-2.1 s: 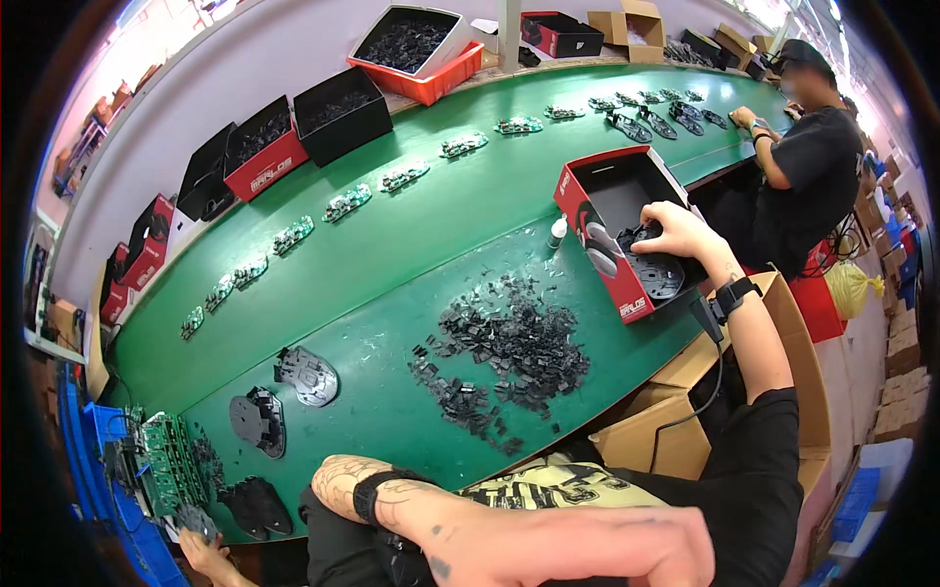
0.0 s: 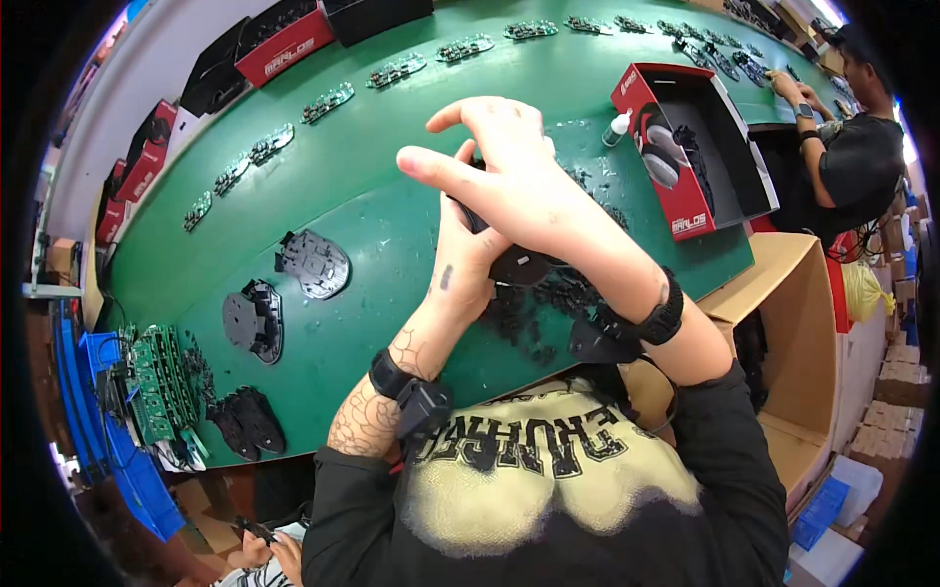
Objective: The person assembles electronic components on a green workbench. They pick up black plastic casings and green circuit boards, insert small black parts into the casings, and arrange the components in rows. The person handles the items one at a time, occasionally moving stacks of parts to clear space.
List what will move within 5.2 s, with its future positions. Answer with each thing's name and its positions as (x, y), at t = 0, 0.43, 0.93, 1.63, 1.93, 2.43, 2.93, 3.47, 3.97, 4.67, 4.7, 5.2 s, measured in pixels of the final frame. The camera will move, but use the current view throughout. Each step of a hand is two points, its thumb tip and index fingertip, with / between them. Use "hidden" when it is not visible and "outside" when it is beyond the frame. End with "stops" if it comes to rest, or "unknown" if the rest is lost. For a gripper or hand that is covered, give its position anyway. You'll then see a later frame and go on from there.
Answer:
stack of black plastic mouse casings: (507, 242) (433, 182) (405, 185) (401, 185) (403, 182) (405, 182) (400, 191) (400, 198) (391, 201) (407, 186) (404, 184) (399, 175)
black plastic mouse casing: hidden hidden hidden hidden hidden hidden (429, 173) (641, 18) (674, 64) (644, 34) stops
left hand: (529, 212)/(472, 156) (418, 172)/(378, 133) (383, 179)/(359, 146) (375, 181)/(357, 150) (382, 175)/(357, 147) (402, 178)/(349, 151) (424, 187)/(365, 152) (391, 181)/(365, 161) (381, 176)/(368, 165) (379, 179)/(365, 156) (380, 176)/(361, 154) (380, 172)/(346, 156)
right hand: (415, 171)/(450, 126) (535, 386)/(510, 343) (503, 295)/(477, 252) (471, 348)/(453, 281) (481, 224)/(474, 214) (469, 159)/(471, 149) (455, 176)/(455, 140) (648, 19)/(639, 20) (676, 57)/(674, 56) (535, 118)/(533, 113) (506, 161)/(506, 154) (470, 219)/(465, 212)

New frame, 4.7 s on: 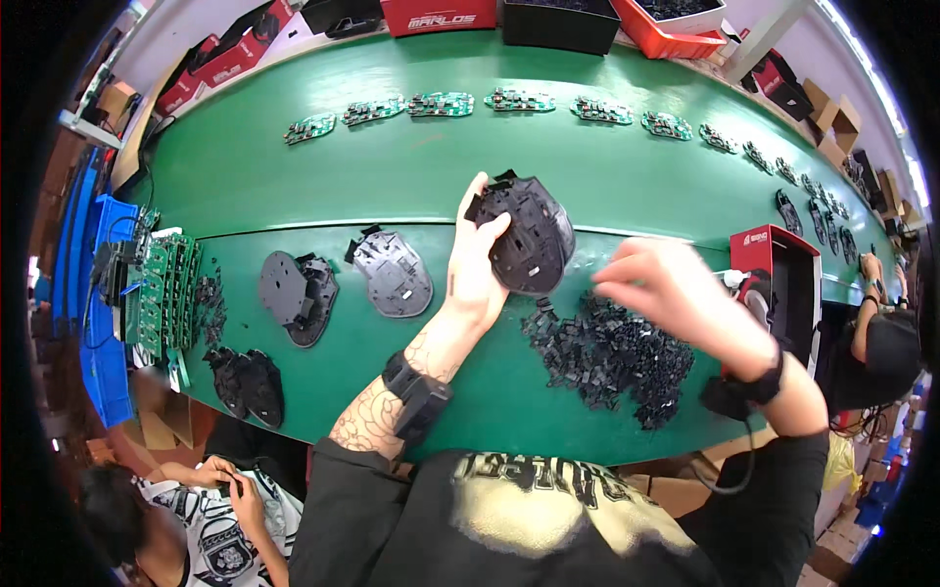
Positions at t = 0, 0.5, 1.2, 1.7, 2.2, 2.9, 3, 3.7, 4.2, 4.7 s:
stack of black plastic mouse casings: (524, 235) (529, 220) (534, 227) (517, 213) (505, 238) (514, 247) (517, 242) (549, 229) stops
black plastic mouse casing: hidden hidden hidden (584, 251) (786, 189) (775, 203) (786, 204) stops
left hand: (507, 217)/(491, 176) (508, 213)/(474, 170) (524, 227)/(499, 193) (533, 241)/(488, 186) (518, 235)/(480, 187) (522, 248)/(486, 192) (528, 245)/(492, 188) (536, 231)/(518, 183) (532, 227)/(517, 179) (534, 236)/(523, 197)
right hand: (635, 273)/(635, 262) (573, 305)/(570, 294) (553, 246)/(568, 228) (596, 252)/(605, 233) (795, 190)/(795, 188) (780, 198)/(781, 199) (788, 197)/(788, 200) (601, 303)/(603, 294) (614, 260)/(603, 235) (576, 240)/(582, 233)

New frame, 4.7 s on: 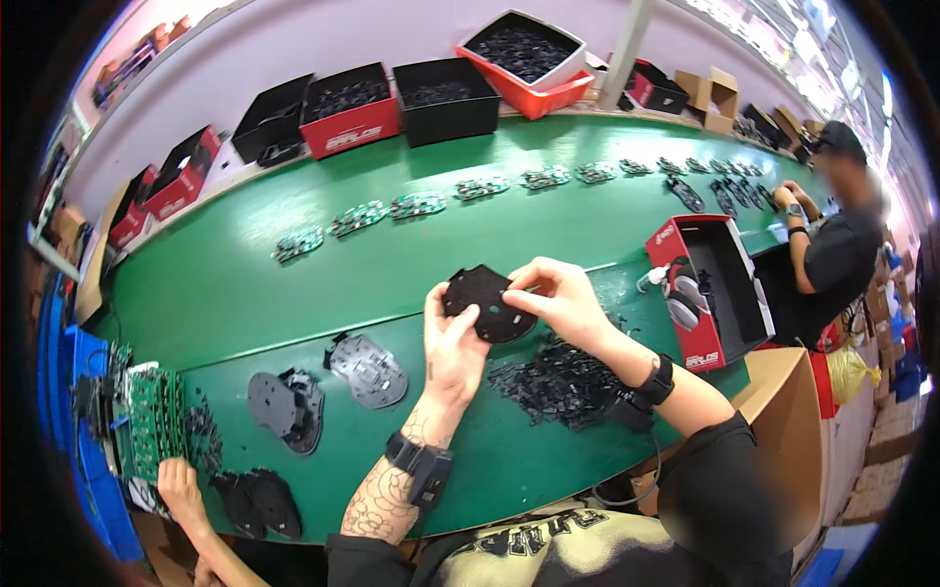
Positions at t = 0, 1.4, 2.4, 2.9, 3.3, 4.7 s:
stack of black plastic mouse casings: (489, 304) (662, 198) (680, 193) stops
stack of black plastic mouse casings: hidden hidden (705, 317) (698, 296) (500, 309) (483, 302)
left hand: (474, 307)/(455, 279) (473, 319)/(466, 296) (475, 310)/(472, 284) (521, 342)/(528, 297) (499, 313)/(496, 283) (500, 324)/(488, 296)
right hand: (509, 299)/(512, 292) (664, 185)/(666, 179) (681, 309)/(685, 284) (688, 282)/(697, 235) (586, 283)/(589, 261) (513, 318)/(512, 304)

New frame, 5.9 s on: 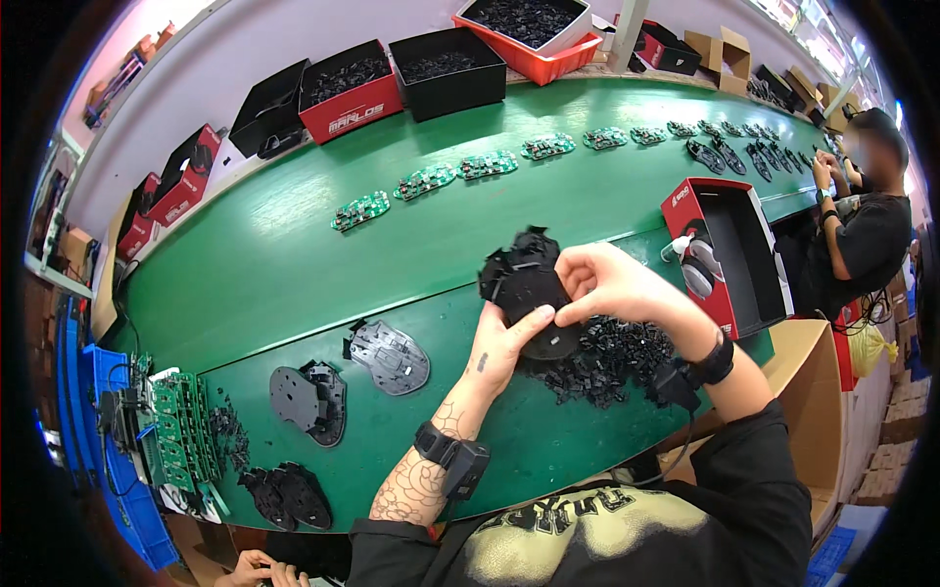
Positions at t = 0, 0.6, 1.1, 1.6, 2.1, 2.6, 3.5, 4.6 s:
stack of black plastic mouse casings: (529, 291) (526, 292) (498, 267) (489, 279) (490, 285) (499, 275) (512, 273) (500, 296)
black plastic mouse casing: hidden hidden (541, 291) (690, 173) (683, 175) (697, 169) stops
left hand: (549, 310)/(541, 283) (543, 303)/(537, 276) (509, 288)/(522, 270) (482, 291)/(493, 272) (483, 295)/(495, 278) (484, 281)/(515, 271) (513, 282)/(525, 264) (525, 299)/(510, 264)
right hand: (562, 322)/(567, 297) (561, 295)/(554, 288) (564, 287)/(552, 271) (692, 153)/(690, 149) (685, 162)/(685, 158) (612, 276)/(610, 272) (592, 275)/(595, 271) (670, 149)/(661, 139)

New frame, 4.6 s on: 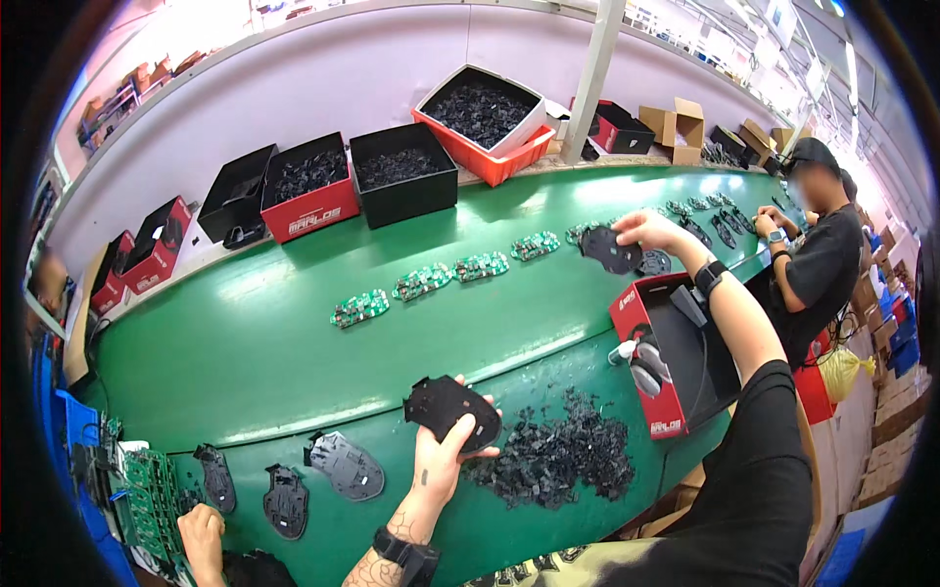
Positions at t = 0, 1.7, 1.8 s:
black plastic mouse casing: (609, 249) (614, 280) (614, 280)
left hand: (475, 417)/(461, 380) (451, 398)/(468, 368) (452, 398)/(470, 368)
right hand: (623, 243)/(615, 233) (541, 420)/(543, 412) (542, 419)/(543, 412)

